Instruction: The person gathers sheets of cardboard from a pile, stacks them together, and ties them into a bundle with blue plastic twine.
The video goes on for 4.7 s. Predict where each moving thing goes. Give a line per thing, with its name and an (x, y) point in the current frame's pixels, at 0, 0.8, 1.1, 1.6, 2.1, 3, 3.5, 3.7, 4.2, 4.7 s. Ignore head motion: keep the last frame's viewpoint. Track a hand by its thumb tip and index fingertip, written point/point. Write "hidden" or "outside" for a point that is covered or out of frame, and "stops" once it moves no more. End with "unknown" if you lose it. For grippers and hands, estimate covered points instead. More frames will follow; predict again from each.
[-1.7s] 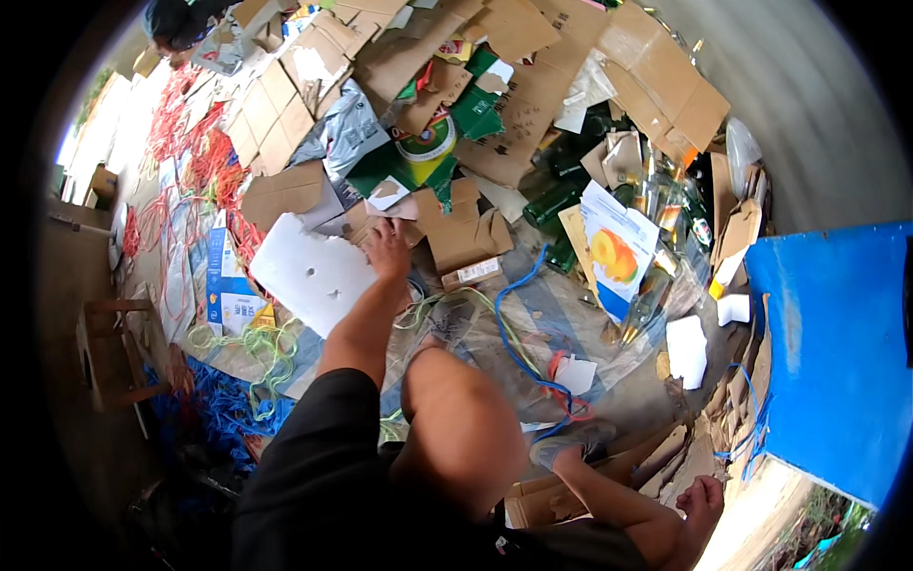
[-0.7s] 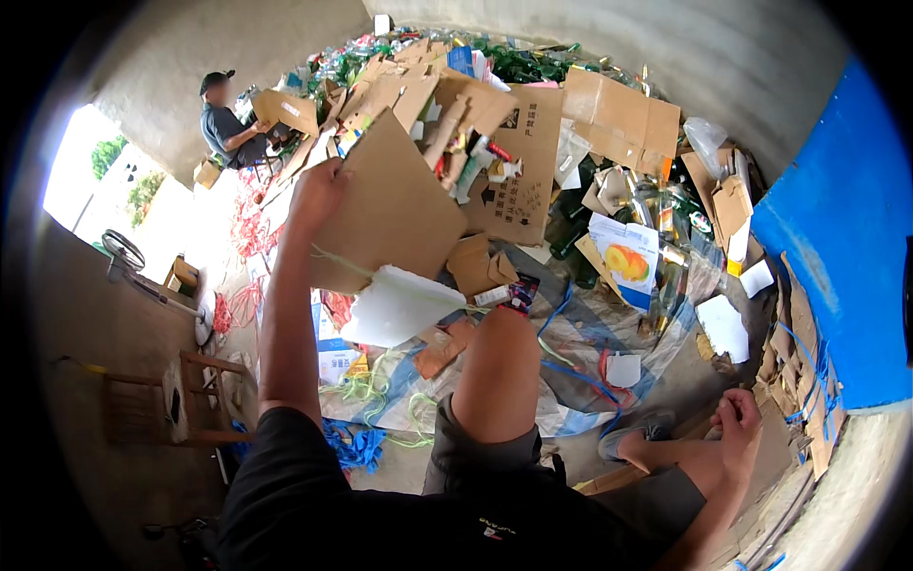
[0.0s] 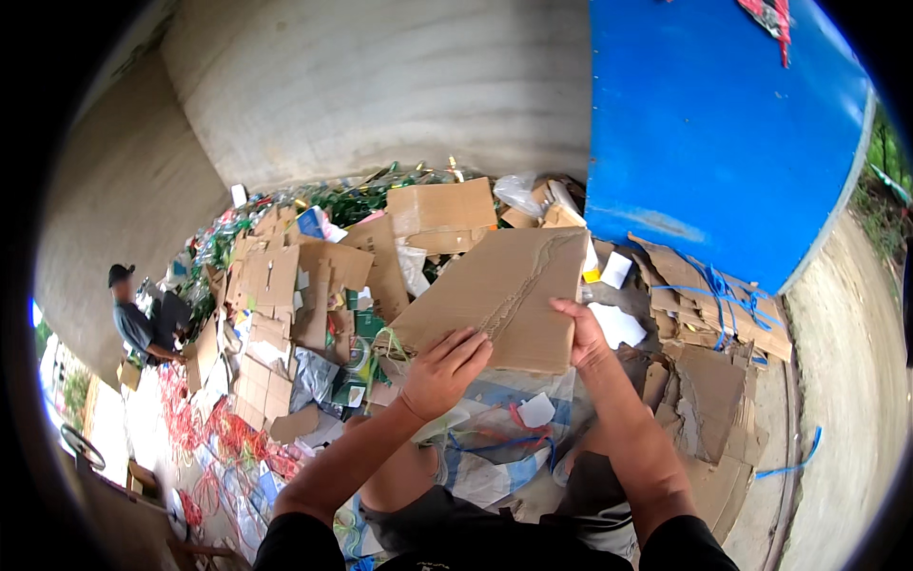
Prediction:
folded brown cardboard sheet: (499, 297) (508, 241) (512, 253) (501, 245) (539, 232) (600, 254) (731, 367) (714, 431) (704, 463) (688, 449)
white foam board: hidden hidden hidden hidden hidden (408, 381) (452, 383) (456, 382) (468, 388) (469, 390)
light green string: (392, 350) (442, 376) (458, 384) (458, 384) (433, 320) (389, 379) (464, 383) (469, 380) (484, 390) (483, 396)
left hand: (474, 365)/(488, 345) (488, 352)/(478, 316) (439, 328)/(418, 305) (387, 312)/(372, 310) (463, 330)/(454, 317) (395, 329)/(391, 317) (451, 343)/(450, 328) (452, 349)/(452, 334) (475, 367)/(477, 353) (479, 383)/(481, 370)
right hand: (553, 295)/(537, 296) (522, 332)/(522, 310) (551, 325)/(545, 304) (591, 313)/(585, 290) (593, 293)/(586, 275) (658, 296)/(654, 284) (778, 413)/(775, 400) (752, 487)/(753, 471) (728, 516)/(734, 511) (716, 484)/(749, 469)

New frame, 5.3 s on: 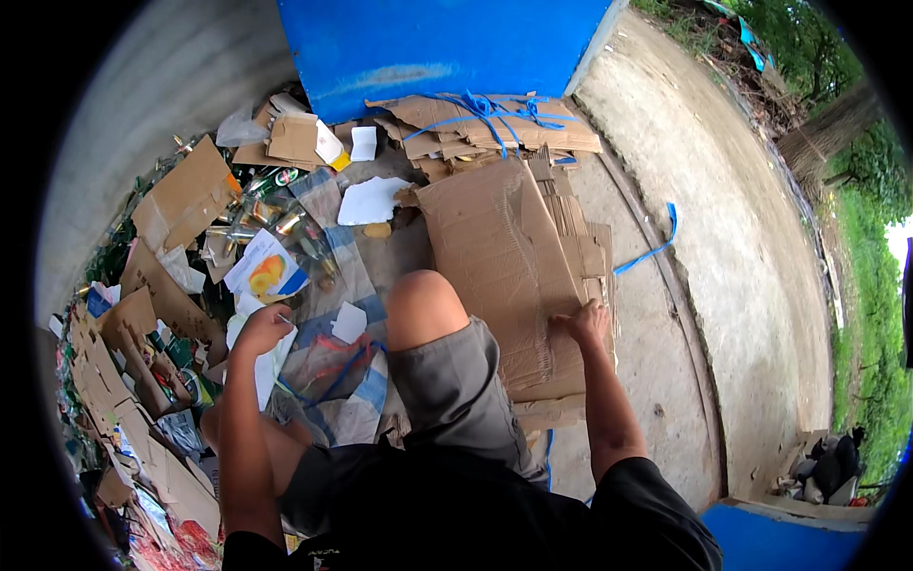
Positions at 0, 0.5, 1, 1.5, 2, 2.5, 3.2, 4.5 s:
folded brown cardboard sheet: (502, 271) (532, 280) (512, 270) (511, 264) (511, 264) (511, 264) (511, 264) (476, 304)
left hand: (290, 330)/(290, 314) (311, 334)/(310, 318) (321, 339)/(320, 320) (365, 312)/(365, 295) (413, 257)/(420, 238) (493, 291)/(507, 272) (521, 303)/(514, 304) (471, 347)/(485, 321)
right hand: (559, 320)/(590, 306) (596, 329)/(613, 325) (547, 322)/(569, 302) (556, 324)/(580, 308) (554, 326)/(578, 307) (563, 321)/(581, 305) (555, 319)/(539, 313) (651, 362)/(649, 357)

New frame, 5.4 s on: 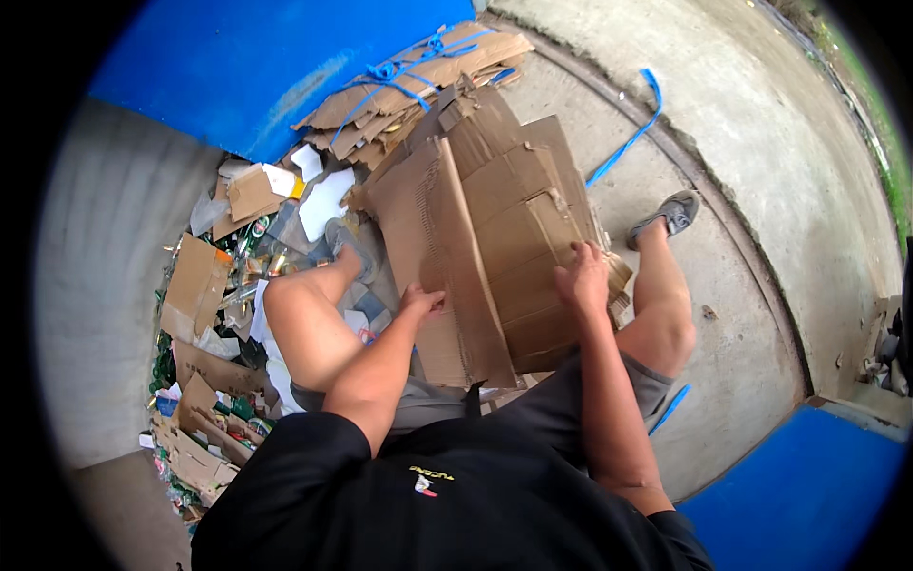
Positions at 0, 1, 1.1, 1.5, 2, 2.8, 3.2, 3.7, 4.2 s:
folded brown cardboard sheet: (442, 264) (433, 262) (431, 262) (430, 271) (434, 267) (480, 234) (479, 242) (479, 229) (484, 228)
left hand: (447, 292)/(430, 284) (417, 270)/(407, 282) (410, 271)/(401, 284) (410, 272)/(395, 291) (407, 273)/(397, 289) (473, 273)/(426, 244) (485, 275)/(437, 244) (491, 287)/(449, 247) (389, 220)/(378, 222)
right hand: (562, 271)/(575, 245) (567, 282)/(593, 243) (568, 281)/(593, 242) (570, 280)/(594, 244) (571, 285)/(597, 246) (593, 264)/(599, 245) (569, 238)/(577, 212) (507, 223)/(519, 192) (514, 217)/(526, 187)

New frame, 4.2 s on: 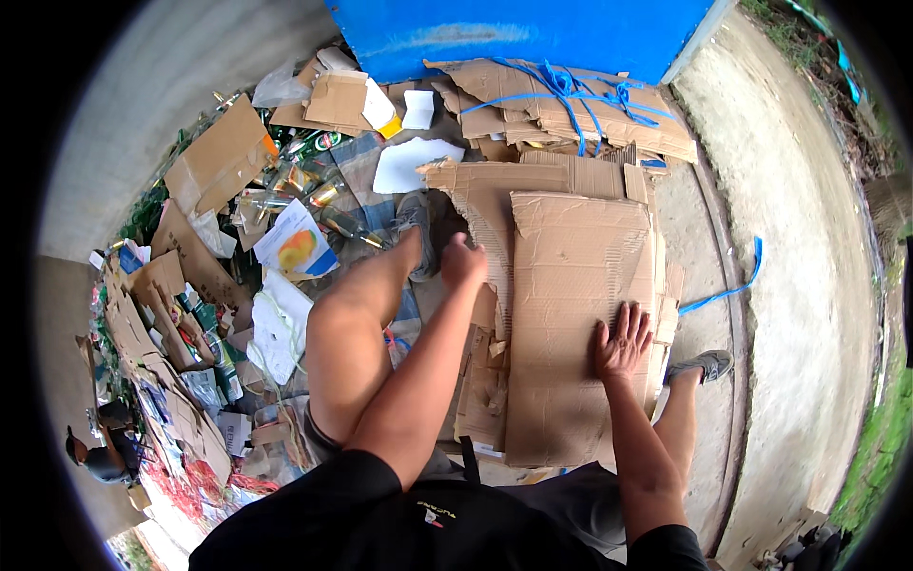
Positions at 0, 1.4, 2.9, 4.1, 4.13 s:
blue plastic twine: (728, 293) (728, 293) (728, 293) (442, 256) (446, 261)
left hand: (481, 245)/(465, 237) (491, 295)/(487, 291) (508, 340)/(517, 336) (487, 239)/(490, 258) (496, 241)/(498, 262)

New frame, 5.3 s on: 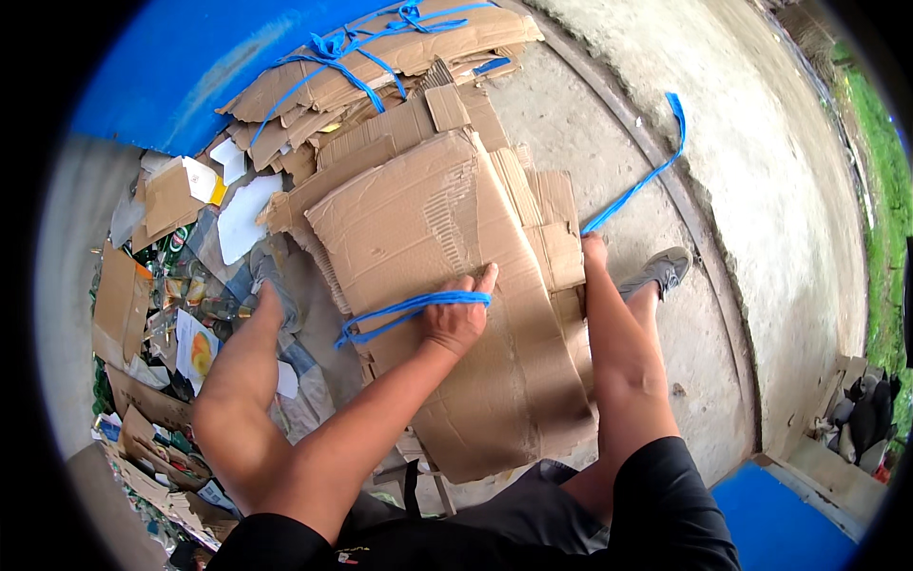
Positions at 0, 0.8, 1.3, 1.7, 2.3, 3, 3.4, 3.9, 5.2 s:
blue plastic twine: (435, 300) (441, 287) (467, 289) (518, 261) (503, 269) (450, 274) (462, 243) (512, 278) (481, 273)
left hand: (476, 296)/(491, 270) (474, 292)/(486, 266) (474, 286)/(472, 265) (412, 280)/(404, 287) (452, 268)/(437, 257) (459, 276)/(466, 313) (513, 266)/(493, 282) (592, 303)/(552, 317) (387, 325)/(399, 302)
right hand: (568, 234)/(580, 241) (625, 252)/(616, 252) (505, 250)/(505, 256) (472, 262)/(471, 263) (466, 267)/(469, 269) (480, 278)/(482, 279) (489, 278)/(483, 273) (462, 293)/(470, 267) (499, 257)/(492, 265)

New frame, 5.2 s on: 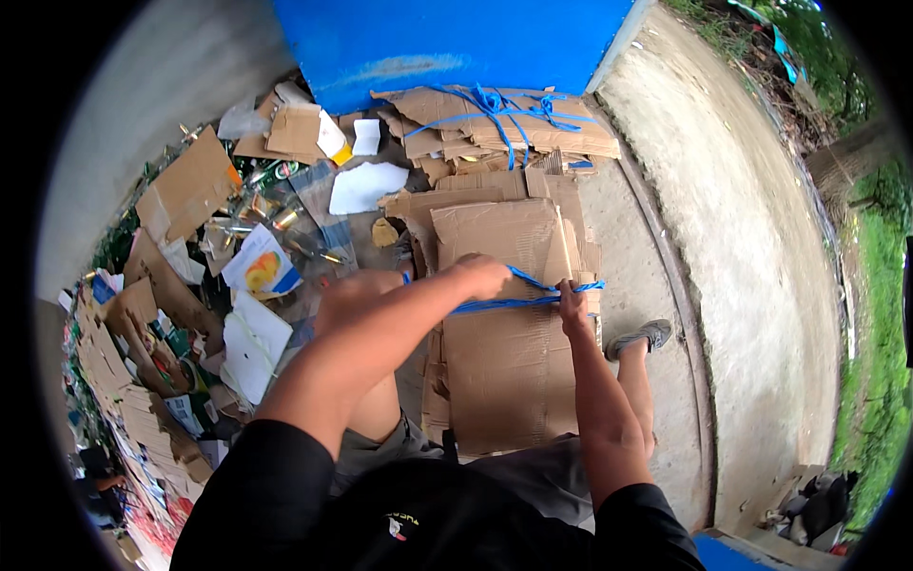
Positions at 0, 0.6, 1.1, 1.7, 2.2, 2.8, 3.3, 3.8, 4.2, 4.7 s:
blue plastic twine: (539, 297) (543, 303) (546, 294) (543, 292) (563, 305) (561, 314) (557, 310) (561, 312) (555, 311) (551, 301)
left hand: (496, 291)/(503, 282) (537, 317)/(532, 319) (541, 309)/(538, 306) (536, 284)/(534, 289) (556, 309)/(543, 318) (547, 323)/(544, 324) (537, 303)/(533, 308) (544, 304)/(541, 310) (549, 309)/(545, 314) (527, 297)/(533, 297)
right hand: (564, 282)/(556, 288) (562, 284)/(554, 290) (557, 285)/(552, 291) (549, 301)/(552, 297) (561, 309)/(564, 316) (593, 333)/(587, 329) (668, 332)/(665, 327) (558, 326)/(544, 328) (591, 312)/(581, 307) (583, 274)/(581, 276)

